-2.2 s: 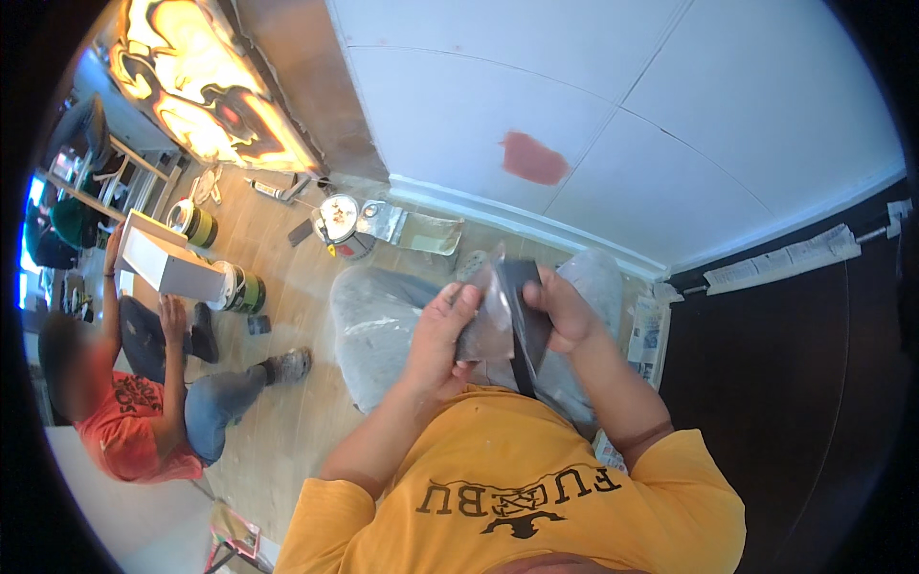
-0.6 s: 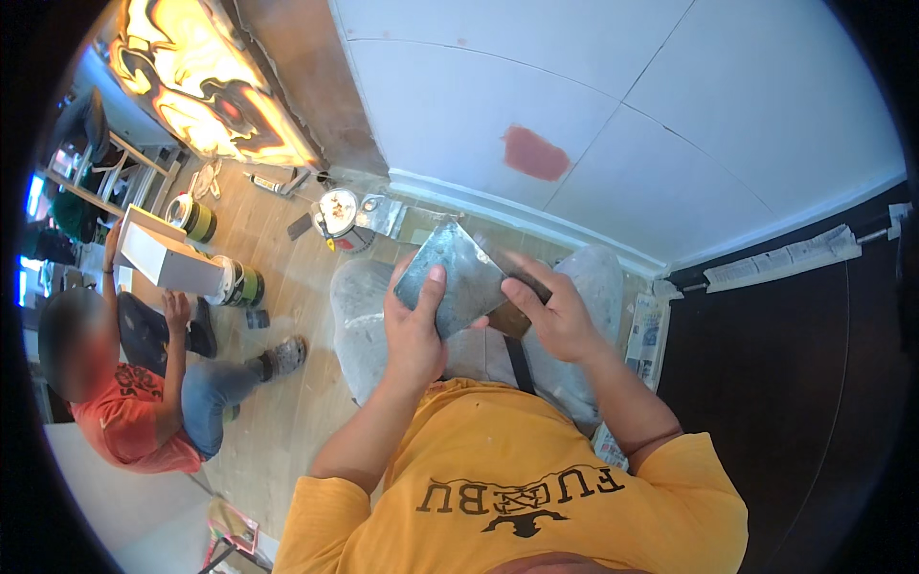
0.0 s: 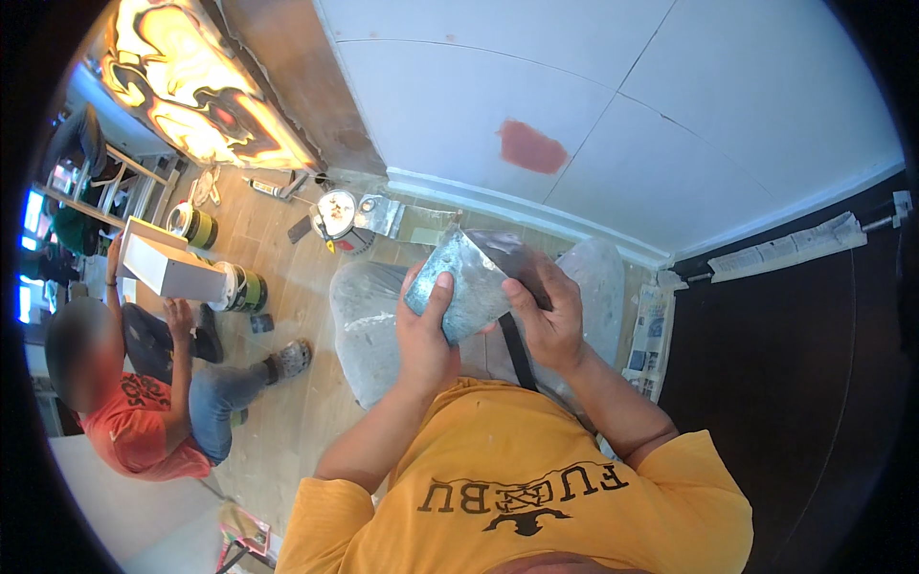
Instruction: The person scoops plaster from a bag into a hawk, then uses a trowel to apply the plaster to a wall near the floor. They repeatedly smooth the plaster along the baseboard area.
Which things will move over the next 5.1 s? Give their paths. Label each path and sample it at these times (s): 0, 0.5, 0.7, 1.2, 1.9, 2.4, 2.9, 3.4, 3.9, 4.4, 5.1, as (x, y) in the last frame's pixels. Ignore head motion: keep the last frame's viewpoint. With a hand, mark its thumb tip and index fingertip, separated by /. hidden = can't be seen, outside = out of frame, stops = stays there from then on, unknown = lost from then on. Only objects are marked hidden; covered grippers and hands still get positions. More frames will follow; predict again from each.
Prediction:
metal scraper blade: (459, 284) (459, 287) (463, 292) (468, 285) (485, 312) (503, 358) (476, 360) (307, 296) (255, 304) (328, 302) (381, 288)
metal scraper blade with dark grip: (514, 268) (507, 272) (509, 281) (536, 263) (532, 345) (573, 296) (501, 281) (425, 265) (327, 286) (392, 266) (453, 234)
left hand: (444, 273)/(446, 260) (447, 280)/(449, 263) (449, 282)/(450, 267) (453, 272)/(453, 257) (479, 303)/(479, 290) (484, 336)/(504, 322) (453, 333)/(487, 321) (282, 298)/(297, 285) (239, 326)/(247, 295) (334, 315)/(309, 285) (403, 291)/(372, 258)
right hand: (509, 283)/(511, 240) (501, 287)/(490, 242) (501, 294)/(490, 258) (519, 281)/(541, 245) (525, 325)/(520, 304) (608, 269)/(577, 269) (536, 302)/(506, 310) (424, 260)/(421, 236) (326, 282)/(326, 246) (390, 265)/(374, 214) (456, 228)/(425, 174)

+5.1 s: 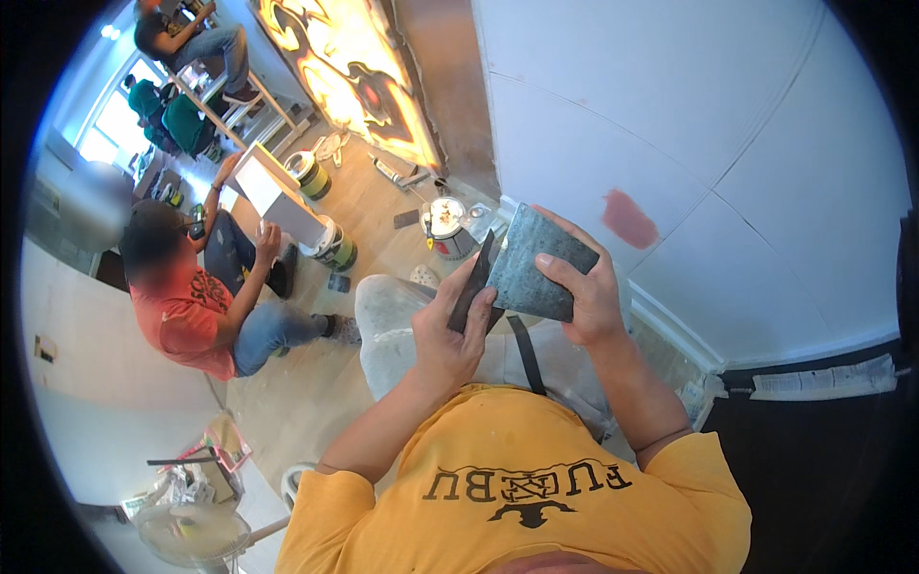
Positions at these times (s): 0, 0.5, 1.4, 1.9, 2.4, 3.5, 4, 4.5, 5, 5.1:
metal scraper blade: (472, 283) (440, 302) (442, 303) (430, 299) (448, 298) (458, 315) (452, 297) (458, 304) (422, 279) (421, 280)
metal scraper blade with dark grip: (540, 264) (491, 262) (501, 282) (504, 280) (503, 283) (503, 290) (504, 281) (504, 291) (533, 244) (530, 231)
left hand: (487, 292)/(474, 259) (449, 291)/(440, 269) (463, 319)/(448, 284) (462, 312)/(434, 283) (469, 320)/(458, 285) (477, 324)/(474, 299) (476, 318)/(463, 286) (480, 328)/(470, 289) (412, 285)/(419, 276) (409, 282)/(416, 272)
right hand: (544, 259)/(534, 212) (491, 258)/(483, 218) (499, 280)/(494, 239) (507, 278)/(503, 238) (501, 280)/(493, 242) (502, 287)/(491, 255) (502, 280)/(494, 246) (499, 290)/(487, 258) (538, 241)/(540, 212) (536, 232)/(542, 202)

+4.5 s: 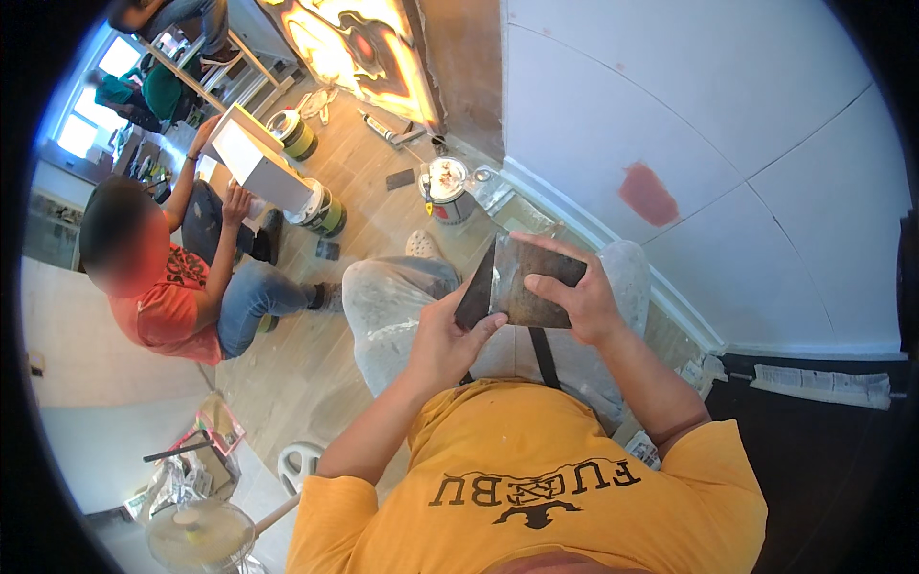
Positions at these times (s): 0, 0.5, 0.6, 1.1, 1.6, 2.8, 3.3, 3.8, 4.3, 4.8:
metal scraper blade: (477, 291) (437, 264) (437, 267) (445, 255) (423, 252) (420, 245) (390, 232) (404, 179) (439, 138) (426, 133)
metal scraper blade with dark grip: (536, 281) (571, 228) (570, 214) (518, 244) (515, 222) (500, 264) (503, 256) (470, 206) (459, 123) (473, 96)
left hand: (502, 320)/(490, 274) (426, 273)/(432, 259) (422, 270)/(430, 256) (435, 259)/(436, 231) (409, 249)/(422, 238) (408, 239)/(413, 225) (375, 224)/(377, 217) (388, 168)/(396, 166) (430, 125)/(436, 132) (415, 127)/(421, 134)
right hand: (531, 281)/(515, 241) (580, 227)/(578, 189) (582, 217)/(584, 178) (508, 255)/(502, 210) (517, 227)/(514, 200) (507, 257)/(497, 244) (517, 266)/(490, 240) (494, 210)/(463, 192) (470, 116)/(460, 111) (477, 91)/(474, 99)

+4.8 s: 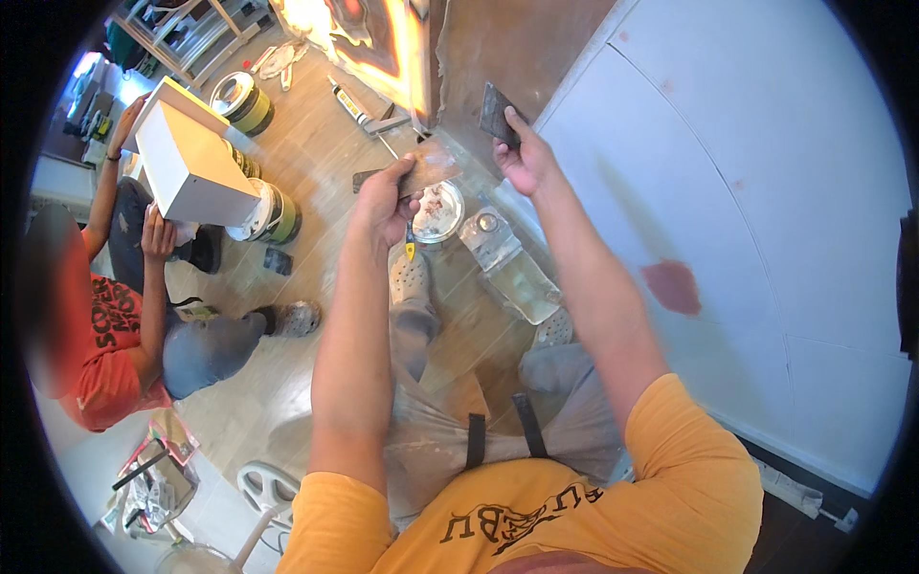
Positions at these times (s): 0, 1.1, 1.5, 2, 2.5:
metal scraper blade: (427, 166) (409, 141) (441, 170) (467, 251) (498, 274)
metal scraper blade with dark grip: (500, 115) (606, 311) (557, 334) (560, 334) (623, 360)
flat stirring stick: hidden (555, 302) (546, 293) (550, 298) (589, 315)
left hand: (412, 156)/(419, 166) (398, 139)/(394, 137) (432, 166)/(431, 164) (463, 243)/(460, 234) (494, 268)/(486, 252)
right hand: (508, 110)/(500, 118) (612, 290)/(609, 279) (542, 306)/(547, 288) (545, 294)/(548, 289) (609, 302)/(605, 299)

